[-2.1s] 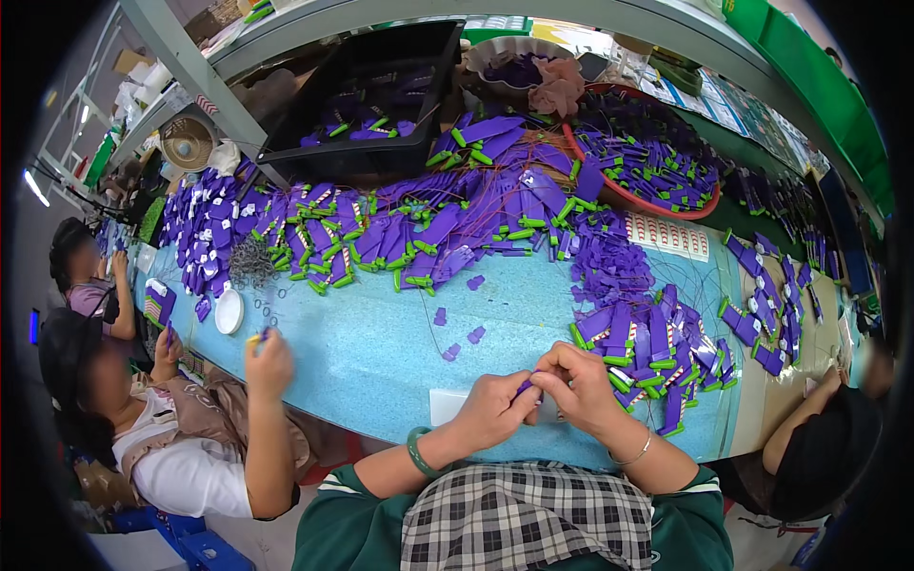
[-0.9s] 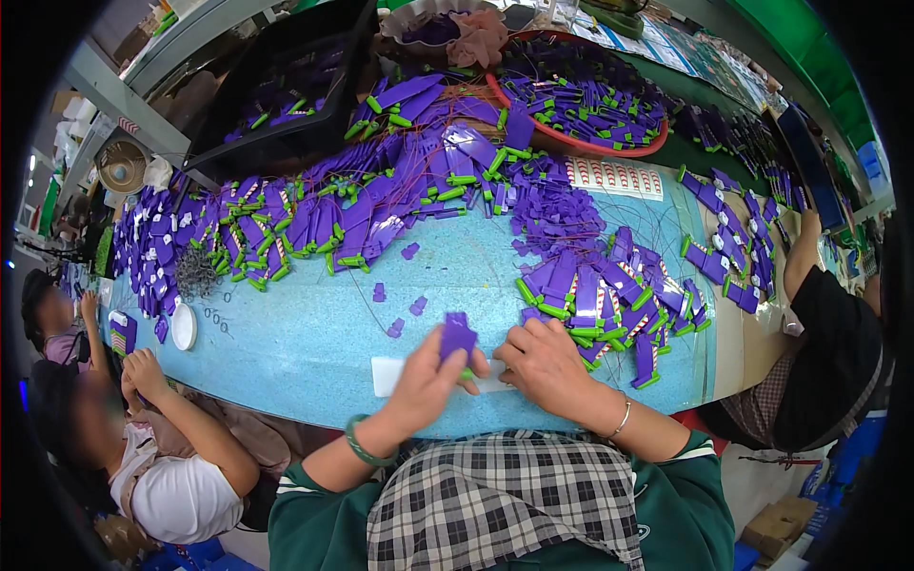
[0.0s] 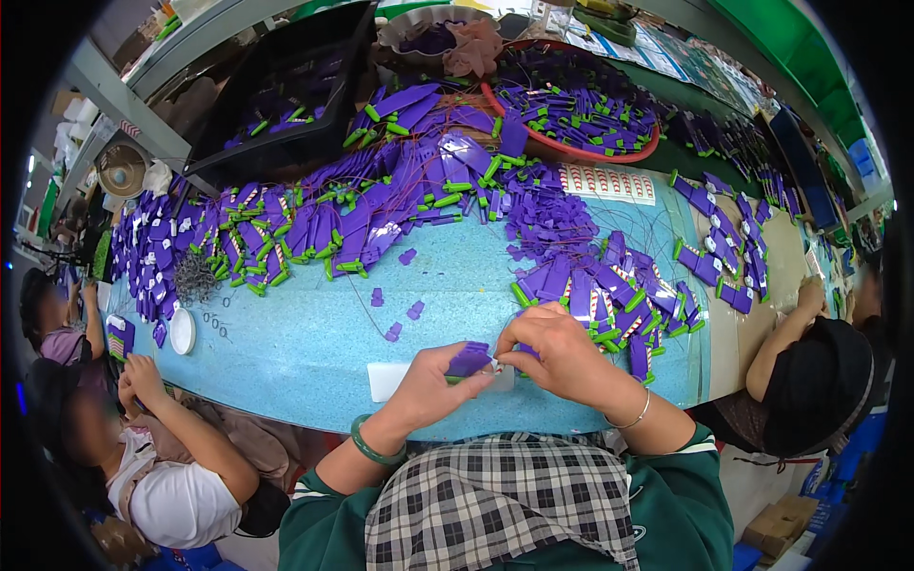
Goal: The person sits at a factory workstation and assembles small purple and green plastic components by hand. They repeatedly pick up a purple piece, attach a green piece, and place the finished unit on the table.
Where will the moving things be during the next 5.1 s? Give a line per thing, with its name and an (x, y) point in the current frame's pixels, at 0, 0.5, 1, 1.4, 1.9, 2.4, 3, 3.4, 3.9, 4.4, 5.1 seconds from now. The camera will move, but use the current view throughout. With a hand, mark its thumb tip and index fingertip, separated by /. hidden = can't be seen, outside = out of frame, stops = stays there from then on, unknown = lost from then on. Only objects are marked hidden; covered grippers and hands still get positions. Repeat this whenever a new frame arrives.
purple wing with green tip: (468, 361) (458, 335) (464, 332) (465, 335) (476, 349) (485, 377) (480, 372) (485, 378) (545, 286) (526, 299) (499, 325)
red and white striped sticker: (496, 365) (487, 335) (486, 334) (489, 337) (497, 350) (476, 380) (497, 371) (492, 357) (566, 289) (547, 300) (522, 320)
small purple insert with green tip: hidden hidden hidden hidden hidden hidden hidden hidden hidden (452, 197) (478, 327)
left hand: (489, 372)/(491, 364) (469, 347)/(475, 333) (469, 351)/(477, 315) (480, 362)/(482, 321) (483, 363)/(493, 348) (492, 366)/(508, 387) (468, 378)/(472, 391) (466, 384)/(473, 384) (512, 283)/(507, 277) (485, 224)/(475, 216) (489, 340)/(484, 321)
right hand: (507, 359)/(511, 349) (486, 352)/(491, 341) (483, 351)/(490, 345) (485, 353)/(496, 349) (485, 360)/(498, 338) (487, 359)/(471, 354) (479, 346)/(493, 359) (477, 374)/(489, 400) (545, 303)/(545, 295) (534, 314)/(527, 298) (510, 343)/(500, 325)

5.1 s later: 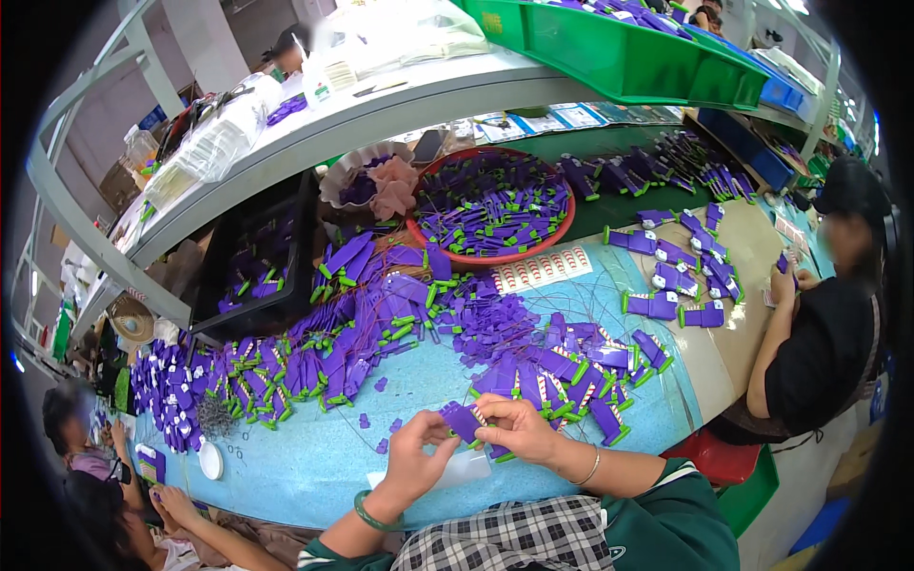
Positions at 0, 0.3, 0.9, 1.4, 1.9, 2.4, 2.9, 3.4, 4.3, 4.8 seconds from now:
purple wing with green tip: (463, 423) (453, 426) (457, 460) (424, 491) (283, 472) (399, 447) (427, 458) (440, 459) hidden hidden
white sticker backing strip: (436, 473) (436, 473) (436, 473) (436, 473) (436, 473) (436, 473) (436, 473) (436, 473) (426, 480) (617, 496)
red and white striped sticker: (478, 415) (470, 418) hidden hidden (279, 467) hidden hidden hidden hidden hidden
small purple insert with green tip: (446, 428) (426, 431) (441, 456) hidden hidden hidden hidden hidden hidden hidden
small purple cap: (396, 425) (396, 425) (396, 425) (396, 425) (397, 426) (401, 446) (426, 451) hidden hidden hidden
left hand: (458, 437)/(449, 422) (429, 436)/(423, 427) (440, 461)/(440, 451) (440, 497)/(437, 487) (268, 465)/(269, 459) (404, 450)/(410, 449) (443, 463)/(437, 458) (457, 455)/(464, 457) (340, 360)/(332, 350) (291, 371)/(296, 355)
right hand: (475, 435)/(462, 423) (468, 434)/(455, 415) (477, 460)/(451, 451) (448, 485)/(427, 474) (411, 424)/(411, 419) (417, 442)/(409, 437) (438, 453)/(439, 442) (444, 451)/(455, 443) (477, 475)/(455, 463) (643, 505)/(633, 506)

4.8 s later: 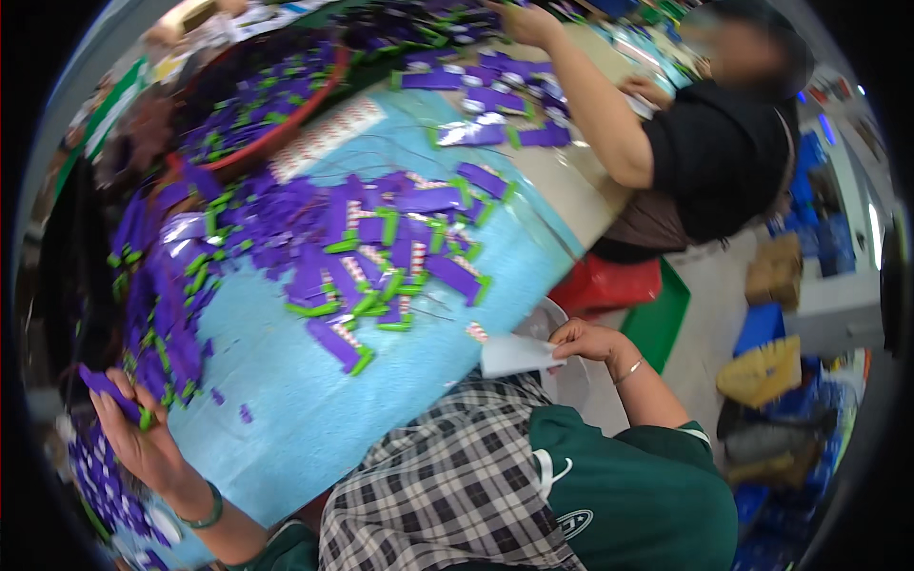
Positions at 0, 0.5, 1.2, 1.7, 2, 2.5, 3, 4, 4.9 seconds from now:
purple wing with green tip: (114, 395) (209, 418) (330, 309) (340, 308) (270, 298) (259, 308) (310, 301) (216, 316) (189, 331)
heap of small purple caps: (274, 221) (274, 221) (271, 227) (227, 290) (227, 312) stops
left hand: (113, 400)/(109, 379) (203, 412)/(206, 401) (338, 316)/(347, 307) (346, 318)/(353, 305) (280, 300)/(287, 286) (265, 301)/(277, 290) (315, 309)/(320, 287) (225, 310)/(222, 295) (194, 320)/(193, 304)
right hand: (554, 356)/(543, 359) (534, 382)/(518, 377) (332, 212)/(282, 195) (307, 264)/(274, 240) (388, 273)/(362, 257) (367, 294)/(340, 272) (352, 213)/(341, 202) (283, 206)/(256, 172) (259, 136)/(247, 88)

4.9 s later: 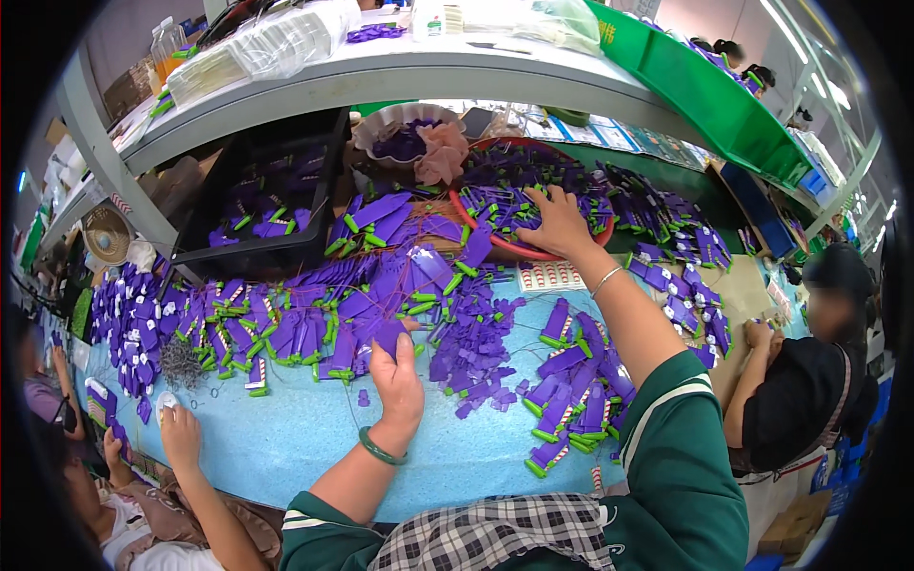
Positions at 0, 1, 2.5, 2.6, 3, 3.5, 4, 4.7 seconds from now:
purple wing with green tip: (390, 338) (390, 406) (437, 410) (436, 413) (424, 441) (415, 459) (389, 461) (405, 467)
sheet of red striped stickers: hidden hidden (504, 377) (497, 395) (500, 441) (500, 448) (486, 456) (495, 466)
red and white striped sticker: hidden hidden hidden hidden (452, 453) (443, 457) (435, 461) (440, 483)
handful of small purple and green inserts: (543, 217) (432, 316) (431, 343) stops
left hand: (404, 335)/(409, 323) (401, 404)/(405, 400) (444, 409)/(453, 403) (447, 410)/(454, 403) (452, 438)/(449, 437) (446, 456)/(444, 454) (422, 457)/(419, 458) (429, 465)/(437, 469)
right hand: (520, 235)/(528, 189) (416, 344)/(419, 310) (556, 372)/(555, 367) (548, 395)/(545, 391) (486, 465)/(492, 440) (456, 457)/(461, 450) (579, 444)/(585, 436) (441, 470)/(444, 460)

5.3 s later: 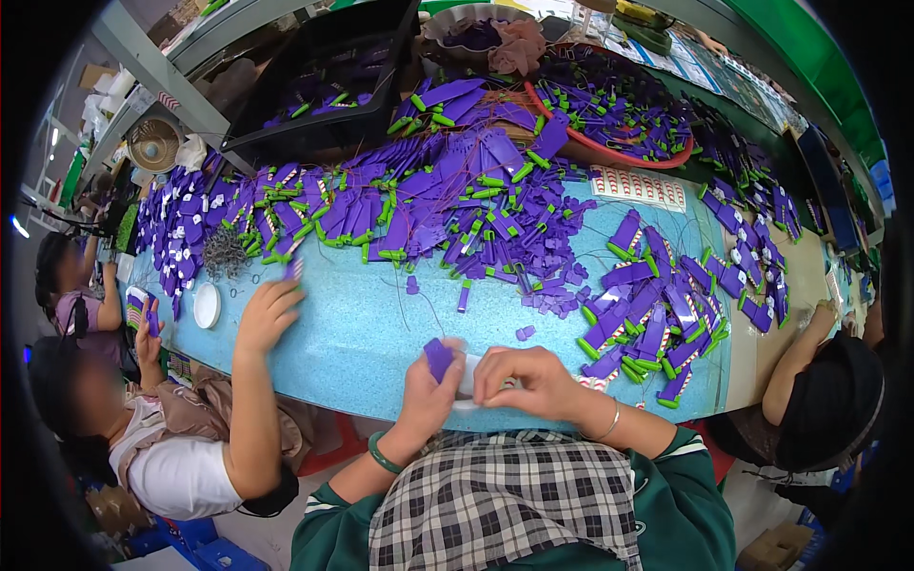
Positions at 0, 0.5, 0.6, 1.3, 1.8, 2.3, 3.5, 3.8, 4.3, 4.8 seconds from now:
purple wing with green tip: (438, 358) (472, 351) (466, 343) (491, 336) (493, 339) (502, 354) (517, 389) (515, 377) (572, 317) (513, 340)
red and white striped sticker: (498, 365) (516, 342) (506, 340) (514, 343) (515, 345) (521, 361) (536, 386) (533, 369) (596, 313) (541, 331)
small purple insert with green tip: hidden hidden hidden hidden hidden hidden hidden hidden (512, 244) (508, 359)
left hand: (453, 357)/(459, 354) (502, 362)/(502, 359) (501, 355)/(502, 356) (495, 353)/(505, 319) (509, 365)/(514, 332) (512, 370)/(526, 359) (504, 394)/(512, 401) (502, 381)/(506, 380) (517, 287)/(525, 278) (509, 368)/(511, 345)
right hand: (490, 397)/(493, 392) (524, 348)/(525, 324) (528, 345)/(533, 321) (511, 354)/(518, 350) (513, 356)/(523, 353) (509, 369)/(517, 334) (505, 355)/(510, 374) (538, 400)/(542, 417) (576, 333)/(573, 311) (533, 362)/(517, 344)

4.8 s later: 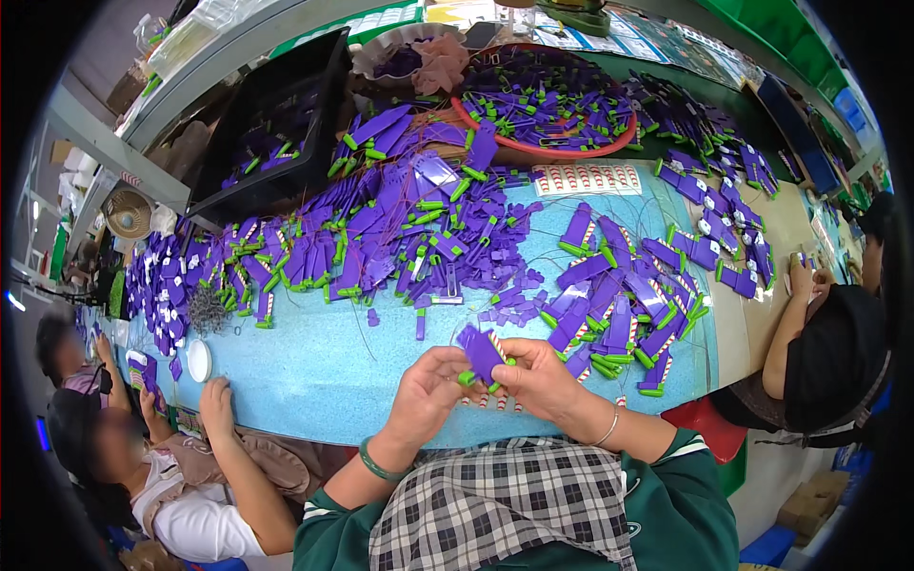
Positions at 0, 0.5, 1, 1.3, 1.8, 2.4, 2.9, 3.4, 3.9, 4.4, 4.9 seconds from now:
purple wing with green tip: (483, 354) (492, 355) (471, 376) (466, 389) (329, 354) (480, 360) (489, 374) (497, 375) (264, 307) stops
purple wing with green tip: hidden hidden hidden hidden hidden hidden hidden hidden hidden (374, 283) (346, 331)
red and white striped sticker: (497, 344) (487, 357) (476, 370) (418, 364) (330, 350) hidden hidden hidden (270, 305) stops
small purple insert with green tip: (468, 375) (467, 355) (503, 393) hidden hidden hidden hidden hidden hidden hidden hidden
small purple cap: (485, 347) (485, 347) (485, 347) (485, 347) (483, 356) (482, 367) (487, 371) hidden hidden hidden hidden
pile of stickered purple wings: (626, 295) (626, 295) (626, 295) (626, 295) (626, 295) (626, 295) (626, 295) (626, 295) (602, 311) (614, 297) (614, 297)
left hand: (471, 385)/(469, 362) (466, 364)/(463, 351) (481, 390)/(482, 377) (469, 400)/(467, 390) (307, 344)/(316, 332) (477, 368)/(480, 363) (494, 387)/(489, 377) (499, 383)/(499, 382) (331, 267)/(323, 252) (371, 300)/(358, 274) (346, 339)/(351, 331)
right hand: (493, 375)/(475, 360) (517, 371)/(503, 348) (495, 403)/(479, 374) (485, 385)/(488, 373) (497, 359)/(493, 353) (490, 364)/(489, 363) (497, 375)/(502, 367) (493, 373)/(503, 365) (604, 281)/(607, 258) (505, 402)/(492, 388) (520, 400)/(507, 393)

